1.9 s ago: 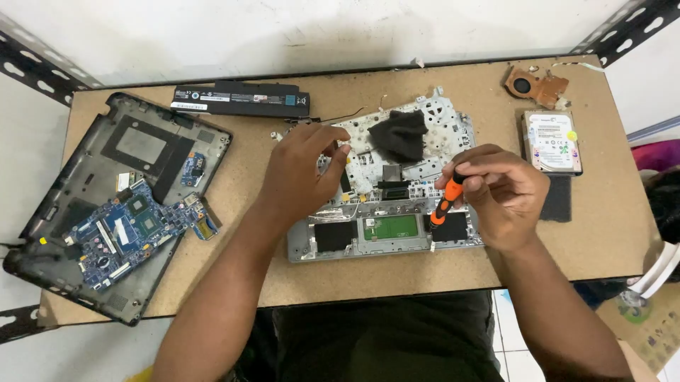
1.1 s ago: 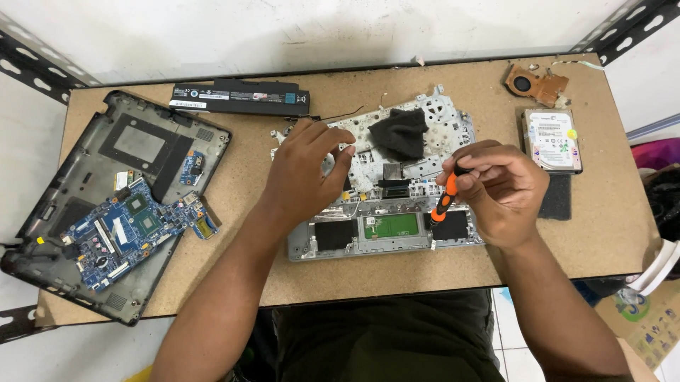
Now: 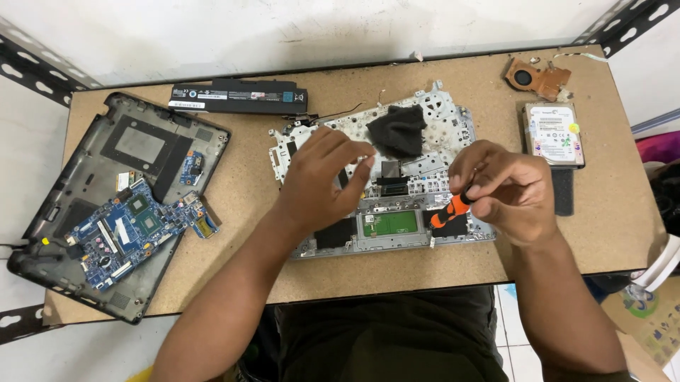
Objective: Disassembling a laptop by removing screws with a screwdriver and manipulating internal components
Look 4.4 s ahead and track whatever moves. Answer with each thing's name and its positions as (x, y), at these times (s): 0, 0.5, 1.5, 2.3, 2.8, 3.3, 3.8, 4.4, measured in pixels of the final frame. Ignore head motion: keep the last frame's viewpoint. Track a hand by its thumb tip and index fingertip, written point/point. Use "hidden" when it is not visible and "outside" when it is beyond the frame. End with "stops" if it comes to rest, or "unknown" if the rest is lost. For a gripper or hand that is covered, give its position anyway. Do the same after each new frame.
left hand: (370, 161)/(373, 159) (456, 222)/(460, 191) (465, 228)/(443, 213) (452, 228)/(446, 224) (454, 229)/(428, 224) (454, 229)/(458, 195) (453, 226)/(447, 209) (456, 232)/(453, 215)
right hand: (470, 208)/(478, 198) (468, 212)/(472, 198) (461, 230)/(468, 218) (464, 228)/(471, 216) (454, 236)/(464, 218) (463, 228)/(474, 211) (470, 230)/(480, 212) (467, 236)/(475, 224)

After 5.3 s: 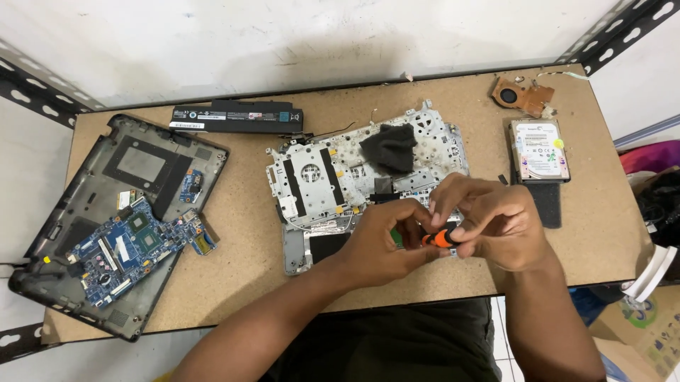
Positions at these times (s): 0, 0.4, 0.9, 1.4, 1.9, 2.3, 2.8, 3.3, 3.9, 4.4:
left hand: (445, 254)/(438, 230) (439, 248)/(439, 229) (428, 242)/(441, 231) (435, 245)/(437, 231) (435, 241)/(441, 227) (432, 238)/(448, 229) (426, 243)/(447, 231) (427, 240)/(444, 232) (429, 241)/(441, 235) (431, 250)/(432, 240)
right hand: (460, 254)/(460, 243) (463, 252)/(469, 238) (456, 251)/(465, 239) (457, 246)/(464, 235) (458, 236)/(466, 226) (457, 236)/(465, 224) (458, 243)/(466, 231) (455, 239)/(463, 229) (455, 244)/(464, 235) (457, 258)/(466, 243)

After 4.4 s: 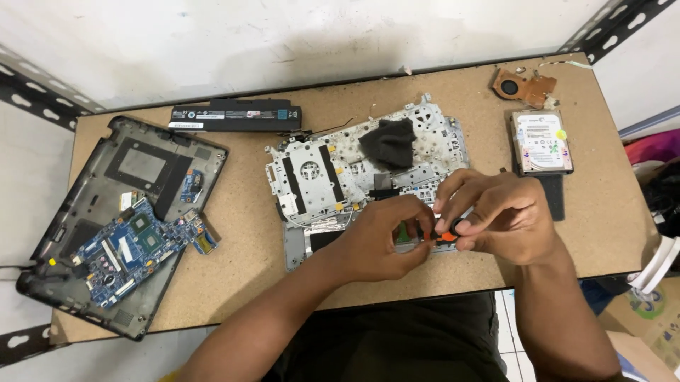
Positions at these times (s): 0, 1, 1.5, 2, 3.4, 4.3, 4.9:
orange and black screwdriver: (449, 235) (448, 230) (446, 230) (447, 229) (449, 228) (449, 224) (454, 219)
left hand: (431, 245)/(432, 235) (432, 244)/(438, 228) (428, 243)/(443, 228) (432, 243)/(444, 226) (433, 243)/(439, 227) (431, 240)/(440, 224) (419, 240)/(434, 226)
right hand: (456, 253)/(465, 237) (467, 244)/(471, 230) (464, 243)/(471, 232) (463, 245)/(471, 233) (462, 240)/(471, 228) (465, 233)/(474, 222) (477, 225)/(485, 212)

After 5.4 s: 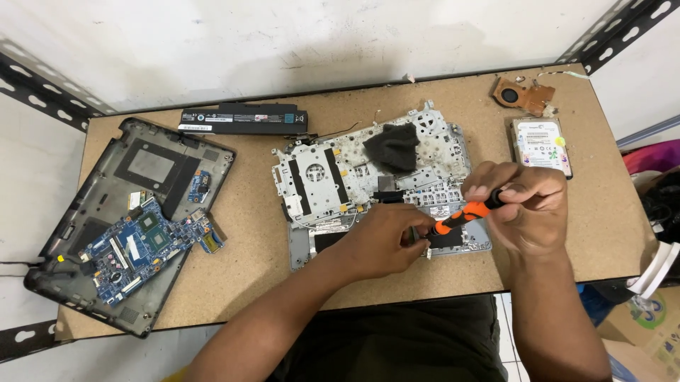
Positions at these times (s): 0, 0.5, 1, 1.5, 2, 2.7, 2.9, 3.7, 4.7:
orange and black screwdriver: (467, 213) (485, 196) (494, 185) (493, 189) (490, 190) (472, 191) (450, 197) (367, 214) (358, 223)
left hand: (427, 244)/(432, 237) (423, 230)/(431, 215) (271, 167)/(272, 156) (215, 159)/(219, 162) (220, 165)/(225, 166) (228, 144)/(231, 148) (276, 150)/(280, 152) (376, 240)/(375, 233) (363, 248)/(368, 238)
right hand: (504, 214)/(507, 198) (531, 188)/(534, 177) (538, 170)/(546, 160) (528, 177)/(539, 167) (525, 177)/(532, 167) (509, 178)/(511, 168) (472, 184)/(480, 167) (370, 211)/(374, 200) (357, 235)/(362, 223)

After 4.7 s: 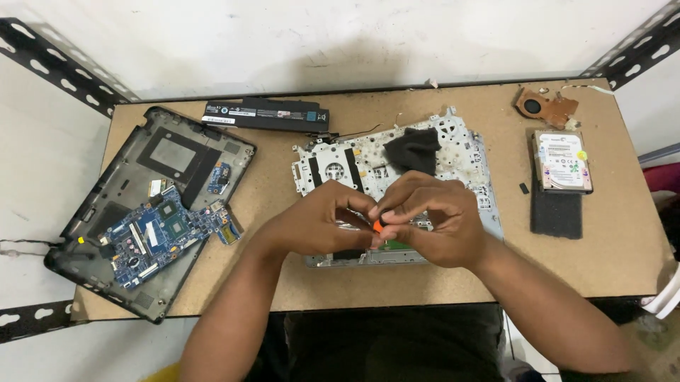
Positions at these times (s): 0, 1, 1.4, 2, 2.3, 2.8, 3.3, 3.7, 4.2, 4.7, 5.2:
orange and black screwdriver: (379, 224) (372, 232) (375, 229) (377, 231) (380, 230) (377, 227) (376, 226) (376, 231) (376, 229) (370, 236) (371, 238)
left hand: (382, 249)/(387, 239) (383, 252)/(372, 240) (376, 248)/(376, 236) (386, 253)/(377, 235) (382, 247)/(381, 236) (386, 244)/(386, 224) (384, 241)/(380, 215) (377, 242)/(382, 224) (383, 248)/(385, 221) (371, 231)/(377, 213) (373, 237)/(384, 217)
right hand: (378, 236)/(385, 223) (367, 242)/(375, 235) (373, 240)/(380, 232) (372, 250)/(384, 235) (375, 248)/(391, 234) (379, 235)/(386, 225) (380, 231)/(383, 223) (381, 230)/(381, 224) (379, 233)/(379, 226) (360, 259)/(401, 197) (358, 246)/(373, 231)

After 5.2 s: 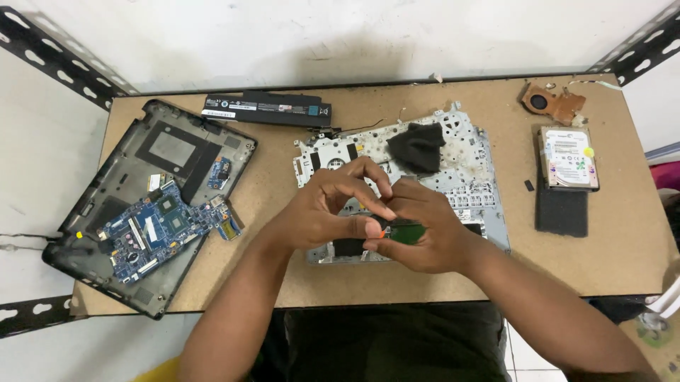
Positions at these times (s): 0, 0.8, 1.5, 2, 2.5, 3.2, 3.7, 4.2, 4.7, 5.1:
crumpled black cloth: (418, 147) (418, 147) (418, 147) (421, 144) (518, 105) (519, 126) stops
left hand: (381, 233)/(391, 213) (380, 236)/(393, 216) (379, 235)/(390, 218) (380, 245)/(390, 227) (377, 237)/(388, 225) (378, 219)/(386, 198) (383, 241)/(396, 218) (388, 234)/(401, 218) (387, 224)/(402, 211) (386, 214)/(399, 205)
right hand: (364, 242)/(379, 226) (370, 252)/(377, 226) (403, 168)/(407, 156) (425, 156)/(415, 141) (532, 114)/(512, 109) (382, 244)/(387, 197) (377, 238)/(373, 238) (377, 244)/(383, 230) (376, 247)/(369, 229) (367, 241)/(363, 223)

